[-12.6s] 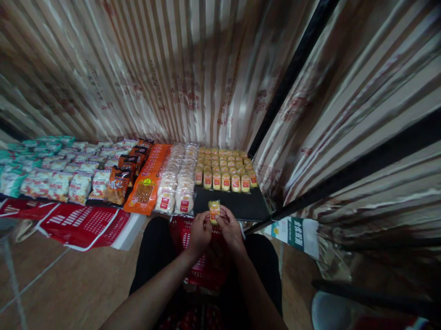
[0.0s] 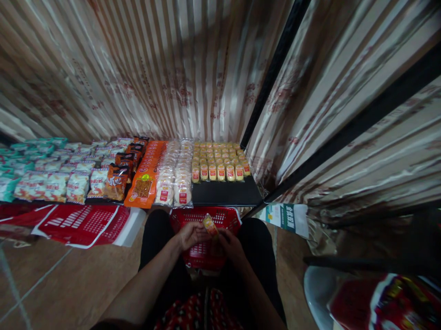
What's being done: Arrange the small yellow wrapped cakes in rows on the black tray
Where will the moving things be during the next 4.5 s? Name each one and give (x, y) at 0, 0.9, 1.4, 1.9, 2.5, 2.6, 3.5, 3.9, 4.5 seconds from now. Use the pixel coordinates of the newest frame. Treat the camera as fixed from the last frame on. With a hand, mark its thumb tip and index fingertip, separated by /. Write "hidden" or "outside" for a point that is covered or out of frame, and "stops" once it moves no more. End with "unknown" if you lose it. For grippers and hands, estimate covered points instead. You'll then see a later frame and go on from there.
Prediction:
small yellow wrapped cake: (210, 225) (213, 216) (216, 210) (212, 196) (208, 188) (208, 186) (206, 179) stops
left hand: (203, 228)/(206, 227) (214, 216)/(213, 216) (216, 209)/(212, 209) (210, 200)/(211, 195) (208, 195)/(207, 188) (208, 195)/(207, 187) (205, 187)/(203, 179) stops
right hand: (218, 234)/(215, 231) (219, 225)/(217, 221) (221, 218)/(219, 214) (216, 204)/(216, 201) (211, 195)/(211, 193) (210, 193)/(210, 192) (210, 185)/(209, 184) stops

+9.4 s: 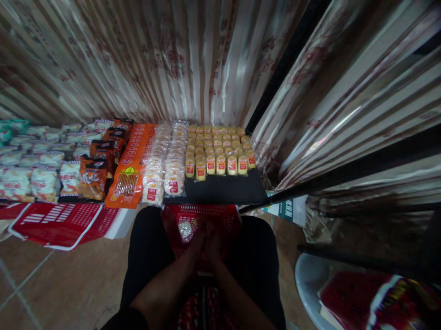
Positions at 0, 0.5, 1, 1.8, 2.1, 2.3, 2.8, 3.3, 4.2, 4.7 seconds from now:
small yellow wrapped cake: hidden hidden (209, 226) (222, 221) (225, 212) (223, 202) (218, 188) (216, 186) (214, 176) (214, 172)

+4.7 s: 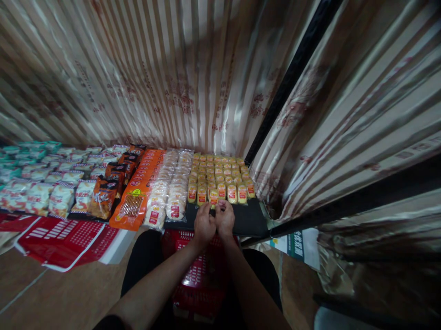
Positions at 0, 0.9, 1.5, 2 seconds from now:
left hand: (209, 217)/(212, 203) (212, 217)/(214, 205) (213, 217)/(215, 205) (214, 223)/(216, 214)

